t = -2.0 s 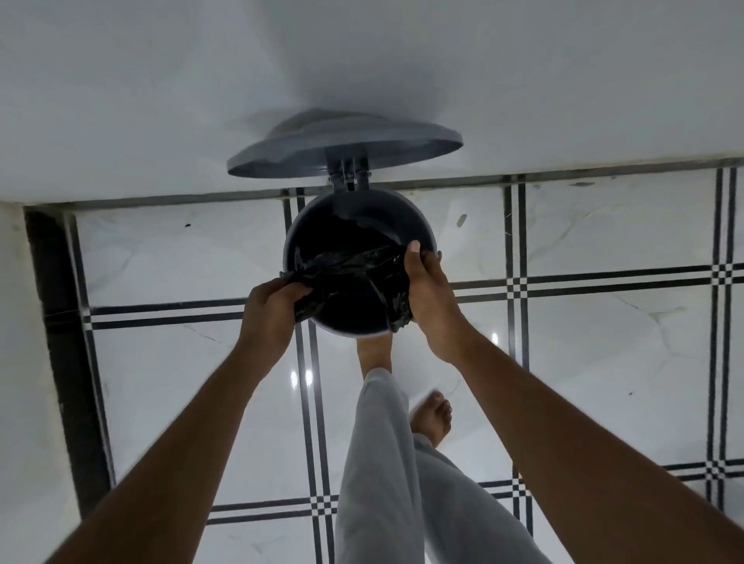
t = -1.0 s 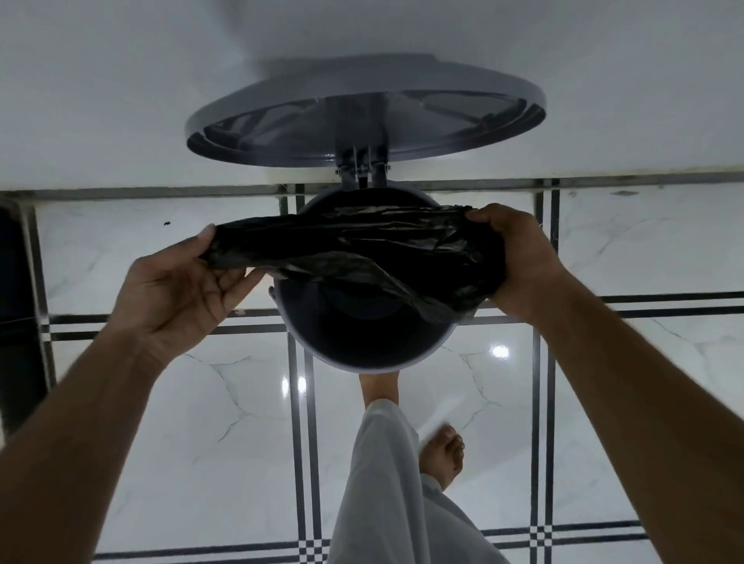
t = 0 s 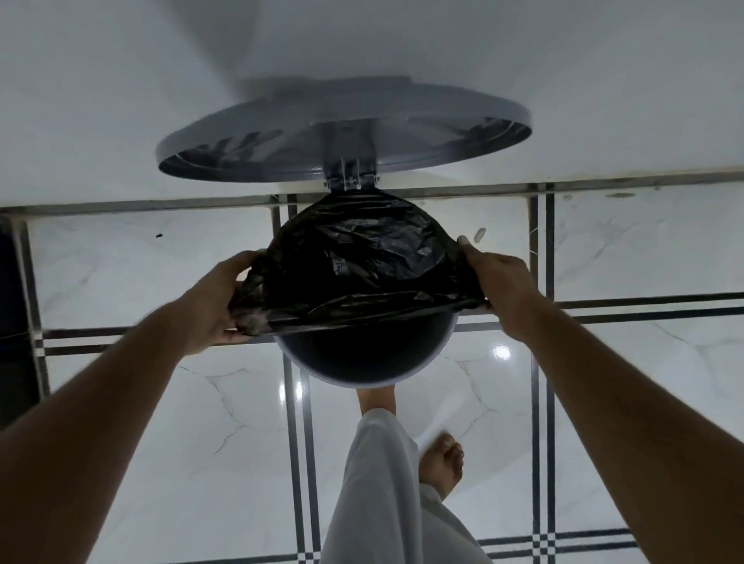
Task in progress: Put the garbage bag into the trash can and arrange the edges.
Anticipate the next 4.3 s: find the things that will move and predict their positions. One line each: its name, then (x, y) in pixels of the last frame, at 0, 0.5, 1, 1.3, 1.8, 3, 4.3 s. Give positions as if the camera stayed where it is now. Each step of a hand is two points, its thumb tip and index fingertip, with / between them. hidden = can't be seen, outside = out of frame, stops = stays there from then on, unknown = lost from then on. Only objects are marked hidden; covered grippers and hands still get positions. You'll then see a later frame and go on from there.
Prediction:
black garbage bag liner: (360, 262) (364, 275) (364, 284) (362, 286) (362, 288) (361, 290) (375, 287)
left hand: (269, 258)/(281, 292) (284, 350)/(292, 348) (296, 371)/(299, 362) (317, 384)/(313, 367) (328, 387)/(321, 379) (271, 311)/(284, 321) (269, 219)/(268, 242)
right hand: (457, 235)/(455, 273) (462, 303)/(462, 315) (442, 335)/(446, 338) (443, 356)/(440, 349) (431, 336)/(444, 344) (466, 313)/(464, 302) (467, 221)/(447, 226)

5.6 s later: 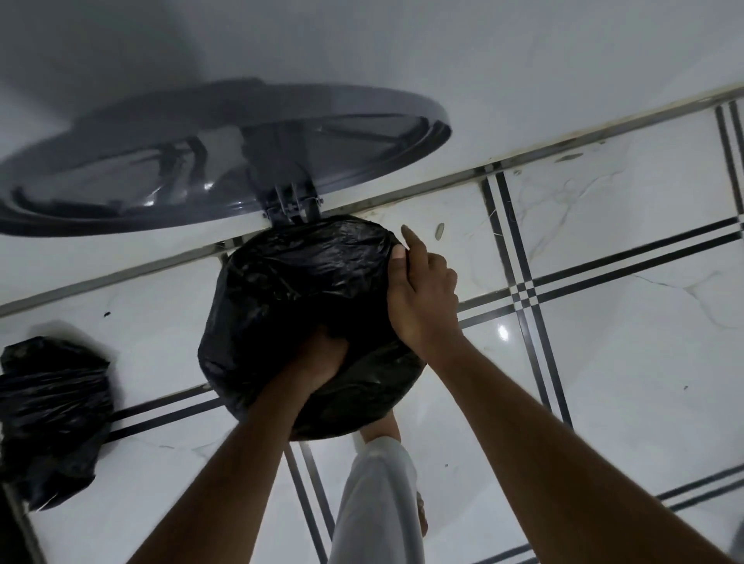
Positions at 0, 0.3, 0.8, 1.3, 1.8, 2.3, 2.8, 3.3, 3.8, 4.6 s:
black garbage bag liner: (312, 320) (322, 324) (326, 332) (318, 321) (320, 321) (318, 321) (318, 322) stops
left hand: (342, 327)/(337, 326) (276, 327)/(311, 309) (175, 292)/(242, 294) (246, 239)/(254, 249) (203, 252)/(217, 249) (246, 386)/(268, 388) (246, 400)/(258, 391) (262, 397)/(250, 398) (272, 431)/(282, 423) (180, 382)/(197, 385)
right hand: (399, 248)/(406, 226) (414, 256)/(427, 248) (432, 306)/(447, 282) (384, 246)/(404, 221) (438, 200)/(424, 223) (433, 327)/(412, 353) (438, 339)/(423, 351) (439, 337)/(426, 352) (417, 361)/(415, 364) (459, 286)/(456, 273)

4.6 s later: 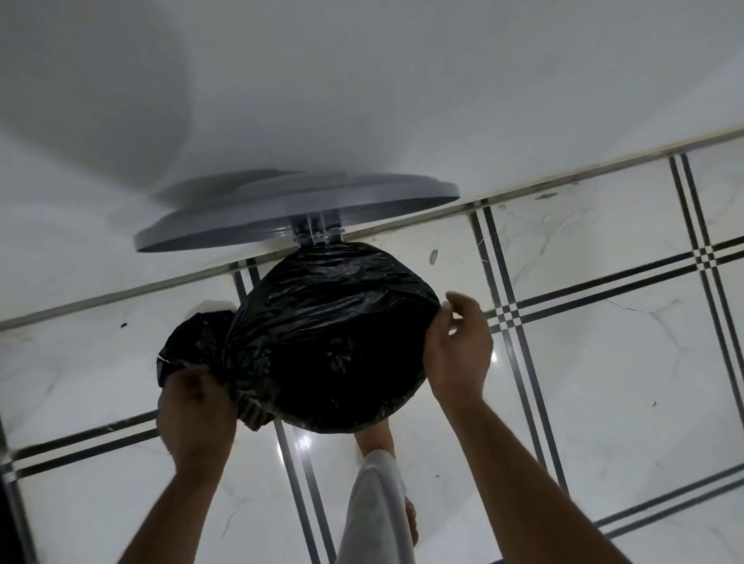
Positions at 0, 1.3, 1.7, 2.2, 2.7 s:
black garbage bag liner: (334, 337) (329, 333) (332, 357) stops
gray trash can lid: (298, 212) (298, 212) (298, 212) (319, 246) (337, 330)
left hand: (208, 384)/(221, 388) (254, 238)/(262, 258) (266, 353)/(277, 350) (200, 318)/(208, 283) (326, 391)/(306, 384)
right hand: (451, 305)/(449, 294) (381, 238)/(390, 223) (397, 309)/(390, 304) (436, 271)/(423, 240) (371, 377)/(381, 355)

